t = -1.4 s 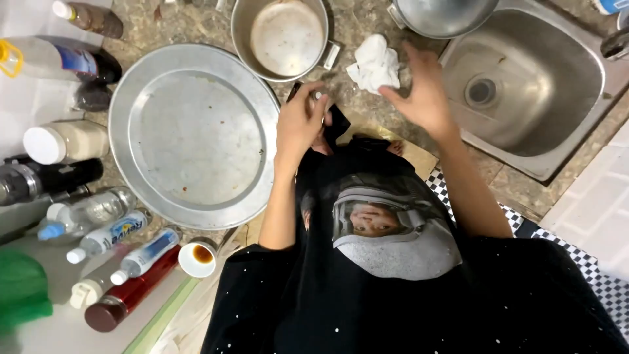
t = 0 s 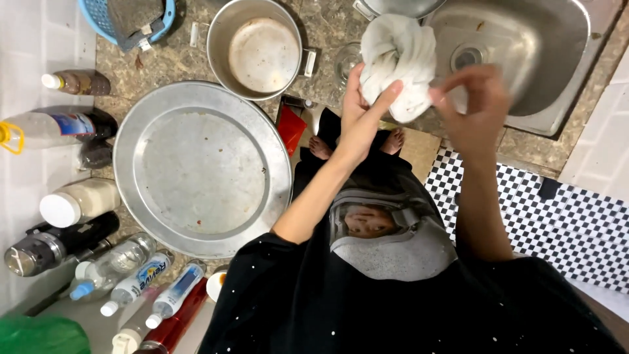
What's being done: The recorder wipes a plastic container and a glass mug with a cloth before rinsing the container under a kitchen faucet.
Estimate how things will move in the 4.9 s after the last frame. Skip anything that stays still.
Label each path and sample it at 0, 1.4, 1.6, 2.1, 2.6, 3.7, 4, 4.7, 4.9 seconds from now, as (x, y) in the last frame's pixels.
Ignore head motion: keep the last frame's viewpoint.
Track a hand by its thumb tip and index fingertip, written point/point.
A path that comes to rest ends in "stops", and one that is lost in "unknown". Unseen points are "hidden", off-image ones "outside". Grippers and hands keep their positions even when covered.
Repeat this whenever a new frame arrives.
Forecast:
clear glass mug: (349, 63) (404, 77) (452, 89) (471, 109) (495, 131) (464, 113) (465, 113) (453, 86) (465, 115)
plain white cloth: (398, 64) (511, 82) (591, 61) (499, 127) (482, 132) (473, 138) (470, 142) (519, 123) (544, 86)
left hand: (399, 90)/(386, 61) (417, 95)/(391, 39) (453, 119)/(436, 60) (475, 155)/(458, 62) (491, 172)/(500, 83) (458, 152)/(456, 48) (444, 155)/(459, 47) (462, 100)/(454, 39) (473, 138)/(480, 42)
right hand: (422, 99)/(433, 80) (540, 78)/(527, 61) (600, 70)/outside (522, 162)/(488, 138) (499, 146)/(474, 120) (570, 91)/(459, 86) (578, 145)/(476, 108) (493, 151)/(506, 121) (545, 107)/(555, 72)

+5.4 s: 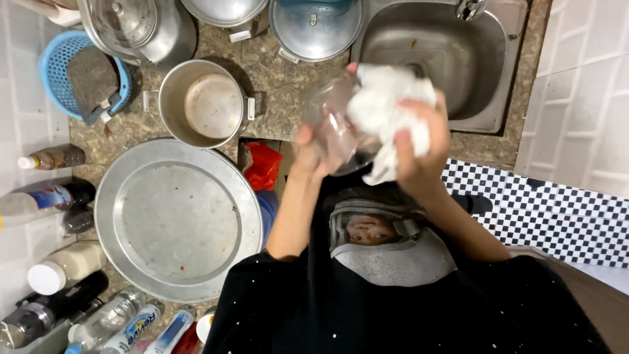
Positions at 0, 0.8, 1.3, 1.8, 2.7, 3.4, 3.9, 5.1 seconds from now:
clear glass mug: (339, 126) (350, 133) (312, 100) (332, 119) (346, 127) (336, 121) (344, 139) (319, 94)
plain white cloth: (391, 116) (361, 94) (369, 119) (383, 117) (403, 127) (407, 97) (393, 110) (383, 80)
left hand: (315, 126)/(353, 71) (344, 134)/(345, 106) (279, 111)/(312, 79) (328, 128)/(323, 82) (320, 125)/(342, 98) (332, 135)/(318, 88) (341, 167)/(320, 96) (281, 103)/(308, 77)
right hand: (395, 139)/(399, 118) (364, 105)/(357, 87) (374, 101)/(370, 86) (361, 129)/(355, 110) (392, 131)/(379, 109) (405, 107)/(413, 70) (364, 110)/(367, 105) (382, 83)/(386, 57)

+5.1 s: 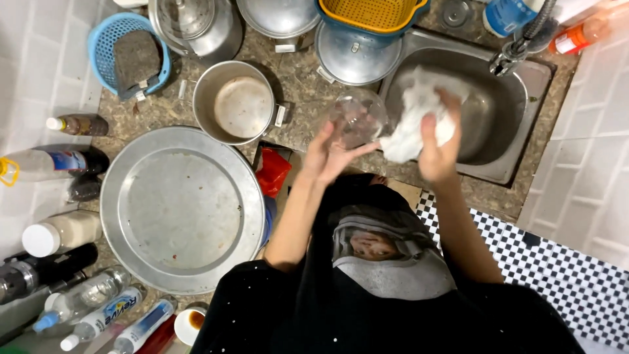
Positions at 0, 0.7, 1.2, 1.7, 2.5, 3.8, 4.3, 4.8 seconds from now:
clear glass mug: (357, 118) (347, 128) (349, 123) (351, 115) (366, 139) (355, 166) (343, 178) (334, 176)
plain white cloth: (421, 118) (370, 145) (367, 132) (397, 122) (390, 108) (386, 165) (360, 195) (366, 168)
left hand: (322, 118)/(349, 100) (318, 107)/(349, 106) (324, 115)/(333, 99) (376, 134)/(335, 84) (367, 164)/(358, 113) (354, 195)/(351, 151) (332, 157)/(333, 161) (339, 160)/(317, 170)
right hand: (420, 120)/(427, 98) (361, 163)/(357, 153) (347, 153)/(334, 121) (394, 97)/(381, 84) (379, 87)/(371, 86) (371, 133)/(357, 135) (347, 161)/(331, 165) (352, 159)/(344, 150)

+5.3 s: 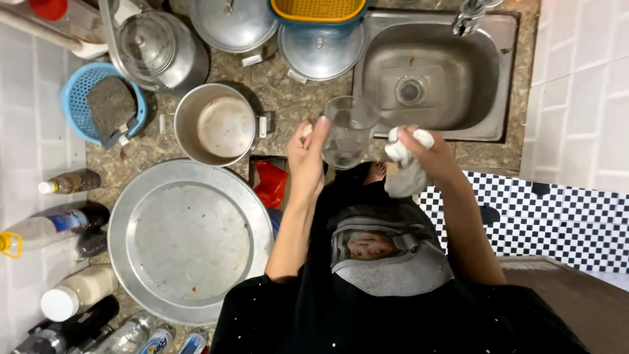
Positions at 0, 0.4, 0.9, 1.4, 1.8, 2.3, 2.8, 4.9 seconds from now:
clear glass mug: (347, 132) (416, 132) (443, 121) (472, 98) (451, 85) (504, 74) (516, 59) hidden
plain white cloth: (406, 160) (422, 132) (464, 116) (507, 92) (502, 98) (461, 149) (485, 124) outside
left hand: (327, 124)/(314, 145) (380, 107)/(396, 109) (406, 93)/(406, 94) (484, 139)/(460, 75) (458, 122)/(442, 50) (493, 123)/(507, 42) (508, 104)/(497, 16) outside
right hand: (399, 139)/(392, 145) (472, 83)/(417, 90) (452, 116)/(453, 89) (468, 97)/(498, 60) (548, 47)/(523, 42) (493, 86)/(445, 91) (521, 107)/(483, 69) outside

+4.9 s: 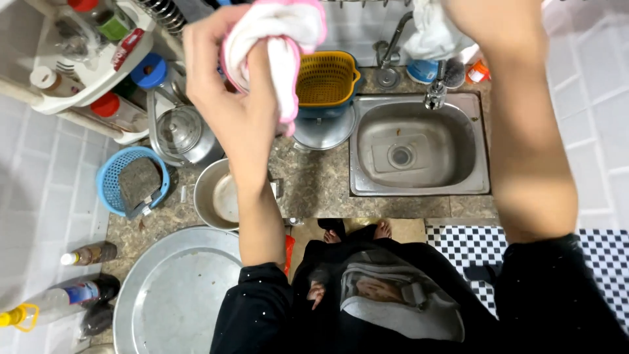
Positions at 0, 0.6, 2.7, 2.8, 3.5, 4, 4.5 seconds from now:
plain white cloth: (434, 31) (506, 133) hidden hidden hidden hidden hidden
white cloth with pink trim: (275, 51) (322, 188) (248, 199) (255, 189) (355, 162) (381, 176) (379, 147)
left hand: (253, 44)/(244, 26) (319, 166)/(323, 147) (195, 192)/(197, 175) (203, 181)/(201, 166) (355, 165)/(343, 134) (371, 144)/(370, 135) (356, 136)/(363, 122)
right hand: outside (553, 56)/(532, 44) unknown

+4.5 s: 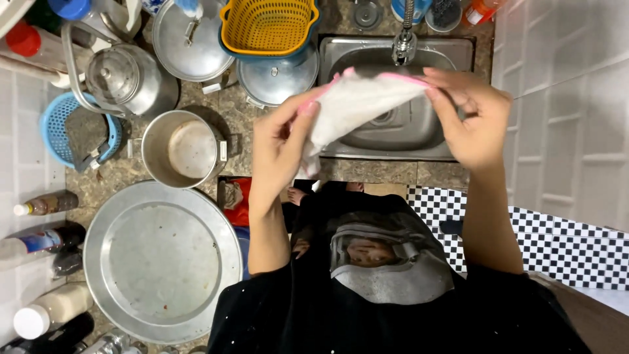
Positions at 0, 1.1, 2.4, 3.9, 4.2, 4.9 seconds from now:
white cloth with pink trim: (354, 110) (392, 117) (336, 110) (275, 171) (258, 182) (264, 177)
left hand: (311, 107)/(321, 88) (309, 153)/(310, 147) (336, 160)/(356, 145) (282, 186)/(275, 177) (227, 187)/(222, 186) (152, 185)/(148, 183)
right hand: (430, 94)/(430, 77) (467, 62)/(482, 56) (343, 95)/(339, 79) (276, 138)/(253, 161) (252, 153)/(237, 172) (261, 154)/(252, 167)

